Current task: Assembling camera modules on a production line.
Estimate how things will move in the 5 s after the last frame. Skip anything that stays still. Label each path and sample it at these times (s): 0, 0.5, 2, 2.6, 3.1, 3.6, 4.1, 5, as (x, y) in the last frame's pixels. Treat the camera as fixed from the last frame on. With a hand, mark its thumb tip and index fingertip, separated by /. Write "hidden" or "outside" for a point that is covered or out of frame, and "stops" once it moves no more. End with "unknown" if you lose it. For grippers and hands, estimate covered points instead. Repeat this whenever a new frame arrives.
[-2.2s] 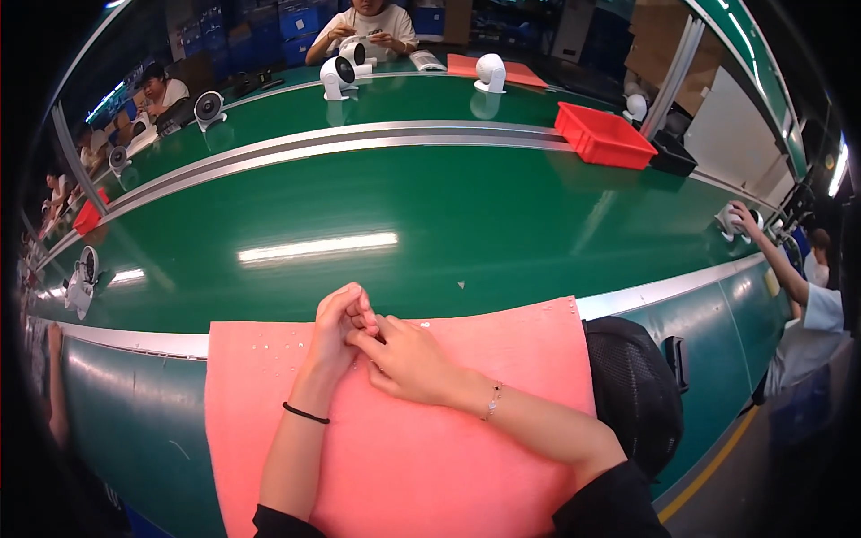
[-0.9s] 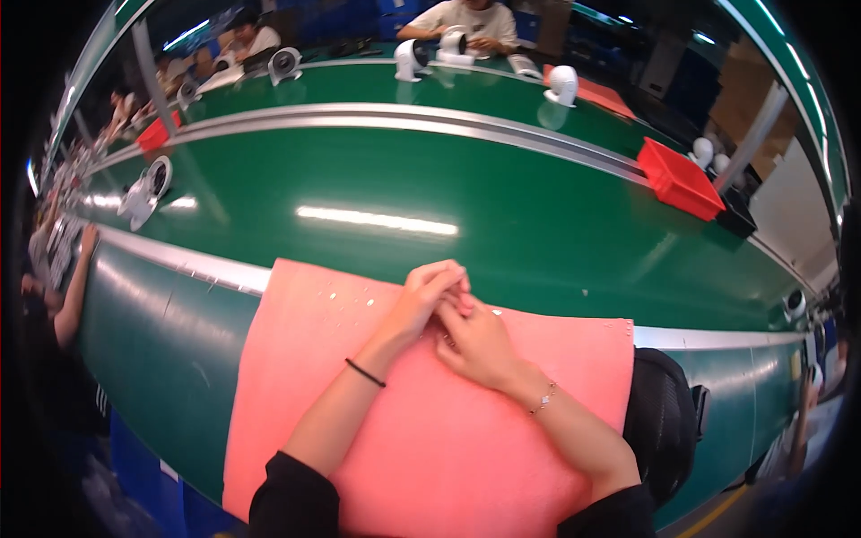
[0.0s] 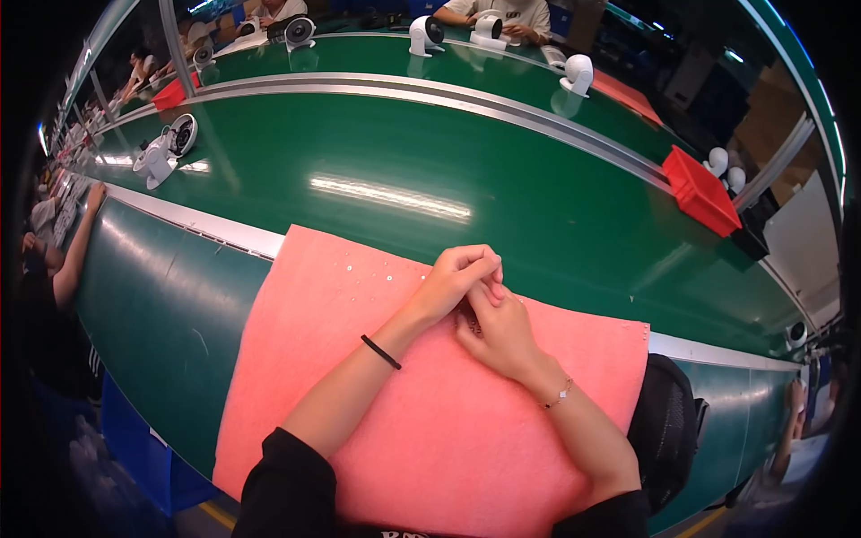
left hand: (497, 258)/(494, 279) (501, 261)/(499, 280) (502, 266)/(506, 268) (491, 266)/(493, 261) (488, 272)/(491, 266) (491, 272)/(494, 269) (506, 266)/(506, 261) (493, 271)/(492, 264)
right hand: (464, 319)/(464, 294) (463, 321)/(464, 297) (459, 321)/(465, 296) (499, 268)/(509, 264) (498, 274)/(504, 268) (498, 275)/(503, 271) (526, 257)/(527, 261) (502, 272)/(506, 269)

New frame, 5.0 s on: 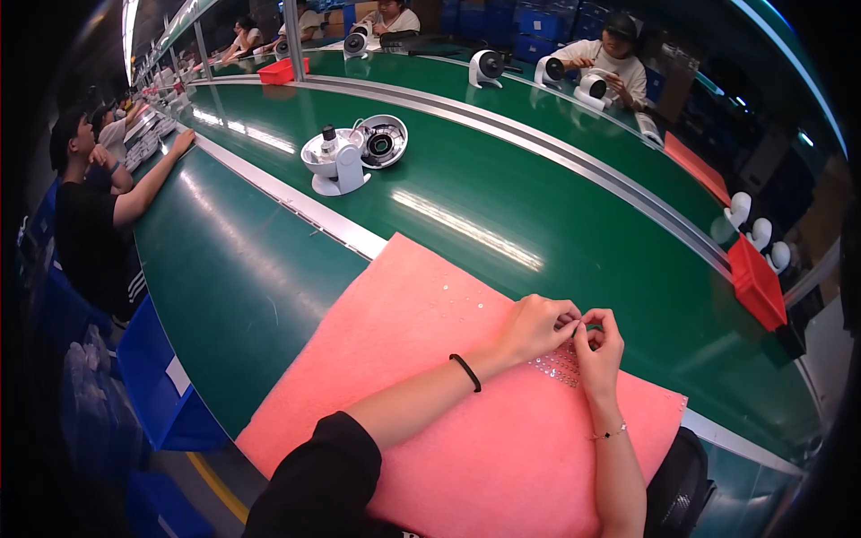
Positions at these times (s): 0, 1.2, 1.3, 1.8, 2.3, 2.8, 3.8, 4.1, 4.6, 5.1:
white dome camera unit with black face: (347, 155) (347, 155) (347, 155) (434, 178) (426, 186) (508, 214) (504, 418) (504, 421) (483, 413) (480, 413)
left hand: (572, 322)/(572, 316) (572, 317)/(571, 314) (571, 315)/(570, 312) (411, 170)/(395, 165) (381, 182)/(382, 183) (438, 160)/(439, 158) (525, 392)/(527, 392) (460, 342)/(444, 347) (438, 436)/(398, 410) (439, 426)/(386, 404)
right hand: (578, 324)/(582, 323) (576, 334)/(585, 318) (575, 334)/(583, 320) (568, 332)/(577, 332) (567, 335)/(573, 334) (559, 361)/(557, 327) (563, 438)/(560, 379) (528, 436)/(532, 391) (514, 401)/(536, 401) (524, 380)/(545, 403)

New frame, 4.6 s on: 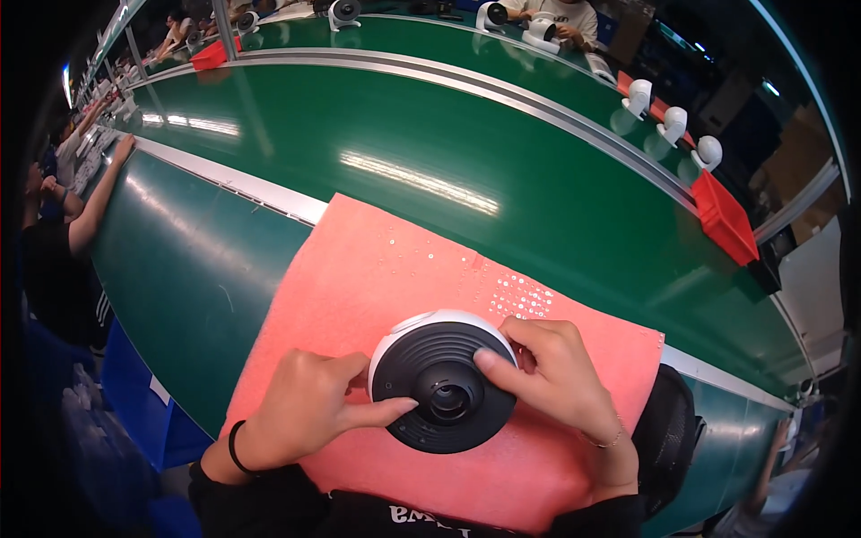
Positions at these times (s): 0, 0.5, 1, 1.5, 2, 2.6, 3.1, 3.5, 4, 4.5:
white dome camera unit with black face: (443, 382) (441, 380) (456, 384) (484, 391) (528, 417) (606, 367) (667, 296) (676, 282) (714, 307) (714, 307)
left hand: (406, 408)/(361, 386) (404, 398)/(349, 382) (399, 394)/(358, 383) (423, 401)/(377, 390) (451, 409)/(452, 359) (472, 378)/(470, 297) (512, 223)/(523, 205) (572, 284)/(565, 264) (559, 305)/(563, 296) (566, 296)/(573, 288)
right hand: (477, 362)/(502, 357) (485, 337)/(513, 357) (453, 428)/(428, 390) (478, 437)/(461, 402) (497, 383)/(492, 338) (542, 386)/(580, 283) (558, 308)/(627, 244) (636, 253)/(624, 251) (563, 292)/(570, 289) (568, 295)/(575, 292)

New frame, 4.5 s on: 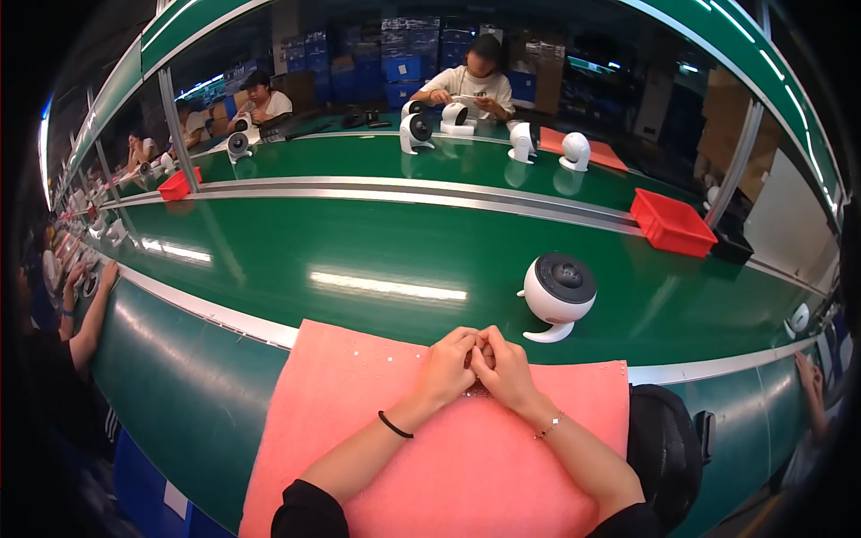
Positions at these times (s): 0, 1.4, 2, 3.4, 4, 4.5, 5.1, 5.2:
left hand: (476, 354)/(481, 344) (493, 342)/(492, 336) (495, 336)/(494, 334) (507, 341)/(507, 334) (511, 341)/(511, 333) (518, 338)/(518, 333) unknown
right hand: (473, 352)/(481, 347) (497, 344)/(502, 344) (511, 330)/(507, 333) (511, 340)/(519, 338) (515, 339)/(524, 338) (522, 338)/(530, 338) stops

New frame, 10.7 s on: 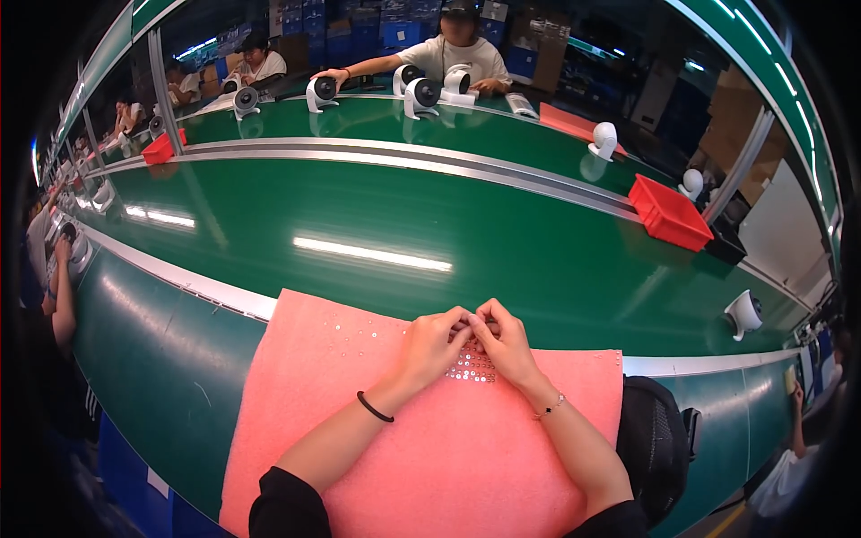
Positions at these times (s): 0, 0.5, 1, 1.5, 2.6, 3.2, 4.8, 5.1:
left hand: (469, 327)/(467, 322) (471, 326)/(470, 320) (475, 325)/(472, 319) (474, 323)/(472, 319) (478, 318)/(465, 314) (481, 316)/(468, 315) (484, 311)/(472, 311) (488, 311)/(478, 310)

